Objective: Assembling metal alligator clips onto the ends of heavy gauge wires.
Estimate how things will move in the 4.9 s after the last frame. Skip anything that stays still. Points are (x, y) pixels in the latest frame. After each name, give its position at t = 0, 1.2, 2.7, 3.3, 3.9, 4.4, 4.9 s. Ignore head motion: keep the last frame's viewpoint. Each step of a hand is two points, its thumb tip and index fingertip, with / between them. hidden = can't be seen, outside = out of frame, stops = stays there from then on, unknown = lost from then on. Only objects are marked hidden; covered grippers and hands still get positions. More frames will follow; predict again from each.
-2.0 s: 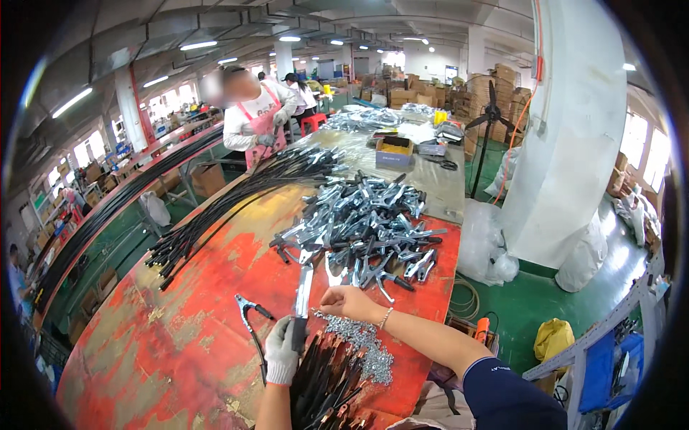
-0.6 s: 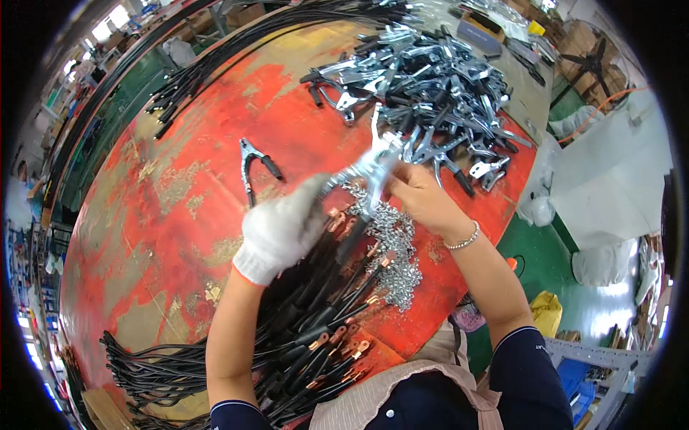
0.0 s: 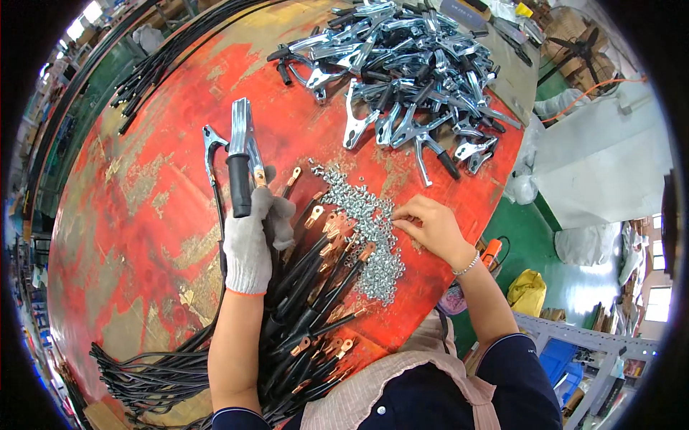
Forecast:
silver alligator clamp with black grip: (243, 145) (344, 148) (342, 151) (343, 152) (203, 132) (190, 146) (190, 146)
silver alligator clamp with black grip: hidden hidden hidden hidden hidden (462, 126) (426, 171)
black cable with copper lug: hidden hidden hidden hidden (274, 228) (266, 229) (239, 277)
left hand: (263, 187)/(269, 173) (307, 209)/(303, 181) (306, 208)/(307, 180) (306, 210)/(307, 183) (206, 164)/(201, 165) (280, 208)/(268, 204) (259, 189)/(276, 193)
right hand: (399, 225)/(400, 217) (311, 195)/(308, 182) (340, 210)/(331, 191) (339, 212)/(323, 192) (411, 135)/(402, 122) (473, 105)/(462, 95) (454, 157)/(432, 136)

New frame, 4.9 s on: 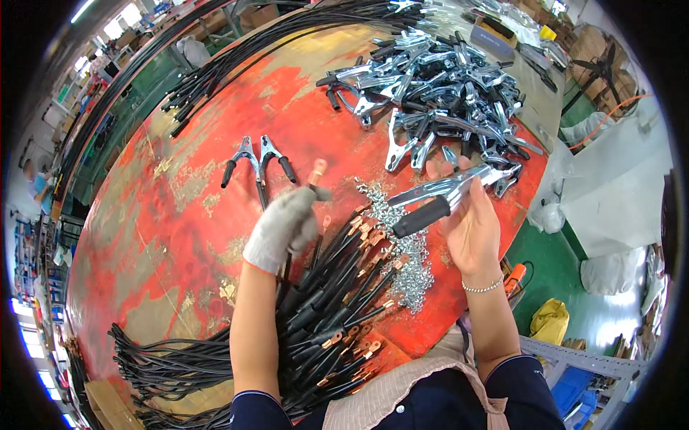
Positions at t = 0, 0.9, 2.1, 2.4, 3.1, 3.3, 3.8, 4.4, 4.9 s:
silver alligator clamp with black grip: (454, 190) (423, 212) (410, 200) (417, 205) (321, 165) (326, 167) (383, 183) (381, 184) (376, 182)
black cable with copper lug: (284, 274) (312, 309) (312, 309) (310, 312) (304, 298) (302, 294) (298, 284) (294, 282) (293, 280)
left hand: (313, 197)/(325, 203) (369, 237)/(367, 235) (364, 230)/(369, 217) (369, 235)/(370, 219) (333, 201)/(340, 193) (336, 201)/(344, 194) (365, 227)/(371, 206) stops
right hand: (477, 178)/(460, 161) (441, 216)/(426, 173) (387, 219)/(381, 196) (397, 208)/(386, 202) (436, 236)/(437, 229) (430, 237)/(433, 230) (397, 220)/(399, 208) (375, 219)/(380, 206) (386, 227)/(381, 209)

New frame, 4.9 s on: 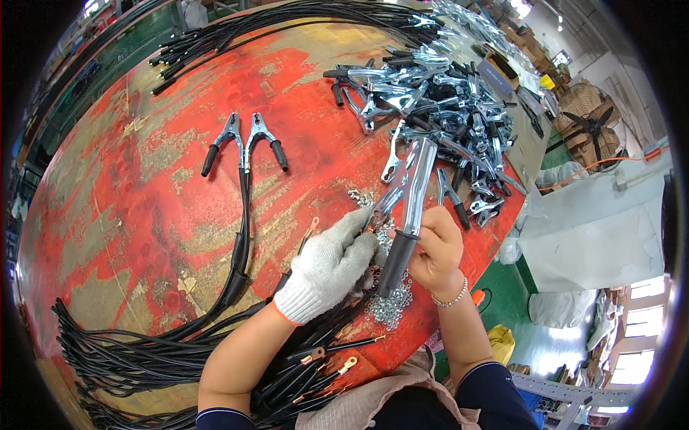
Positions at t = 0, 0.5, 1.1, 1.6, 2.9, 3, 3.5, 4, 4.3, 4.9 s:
silver alligator clamp with black grip: (409, 197) (410, 198) (407, 201) (240, 132) stops
silver alligator clamp with black grip: (446, 189) (446, 189) (446, 189) (442, 187) (454, 231) (455, 239) (457, 258) (455, 257) (411, 210) (409, 213)
black cable with copper lug: (278, 288) (278, 288) (290, 289) (227, 289) (235, 278) stops
black cable with copper lug: hidden hidden hidden (307, 250) (283, 298) (287, 318) (288, 331) (291, 332) (274, 299) (293, 317)
left hand: (368, 240)/(371, 215) (369, 240)/(372, 217) (359, 237)/(364, 216) (236, 155)/(227, 156) (347, 232)/(352, 232) (366, 259)/(366, 255) (376, 270)/(363, 266) (373, 267)/(362, 263) (358, 221)/(359, 219) (364, 232)/(368, 226)
right hand: (386, 241)/(388, 223) (390, 248)/(388, 232) (390, 245)/(394, 225) (433, 198)/(448, 173) (476, 229)/(453, 211) (476, 238)/(459, 215) (472, 272)/(452, 230) (466, 266)/(446, 231) (452, 189)/(417, 176) (371, 194)/(373, 195)

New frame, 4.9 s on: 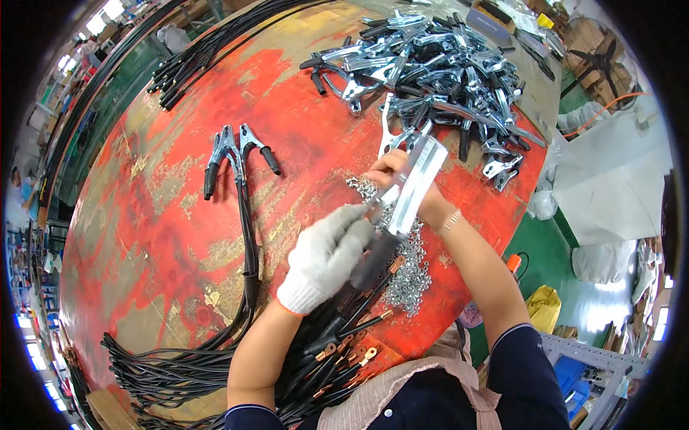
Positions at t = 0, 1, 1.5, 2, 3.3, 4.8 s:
silver alligator clamp with black grip: (409, 193) (319, 168) (386, 182) (399, 184) stops
black cable with copper lug: (304, 317) (309, 317) (312, 330) stops
left hand: (359, 224)/(366, 216) (338, 210)/(347, 202) (361, 234)/(365, 209) (369, 237)/(369, 210) (368, 236)/(369, 208) (362, 235)/(363, 207)
right hand: (371, 179)/(374, 179) (403, 196)/(400, 187) (390, 216)/(389, 204) (382, 222)/(379, 210) (376, 224)/(378, 207) (387, 238)/(383, 220)

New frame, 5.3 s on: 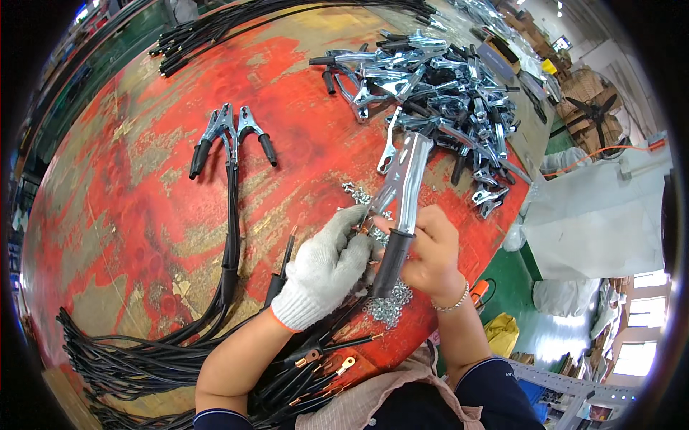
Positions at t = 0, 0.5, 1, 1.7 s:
silver alligator clamp with black grip: (403, 193) (218, 109) (203, 148) (203, 148)
silver alligator clamp with black grip: (389, 149) (394, 149) (456, 160) (494, 294)
black cable with copper lug: (298, 336) (225, 279) hidden hidden
black cable with copper lug: (277, 283) (277, 283) (266, 285) (264, 316)
left hand: (363, 242)/(366, 215) (222, 153)/(220, 142) (295, 244)/(269, 243) (280, 232)/(294, 232)
right hand: (391, 248)/(397, 233) (394, 161)/(381, 150) (467, 154)/(449, 134) (483, 274)/(468, 270)

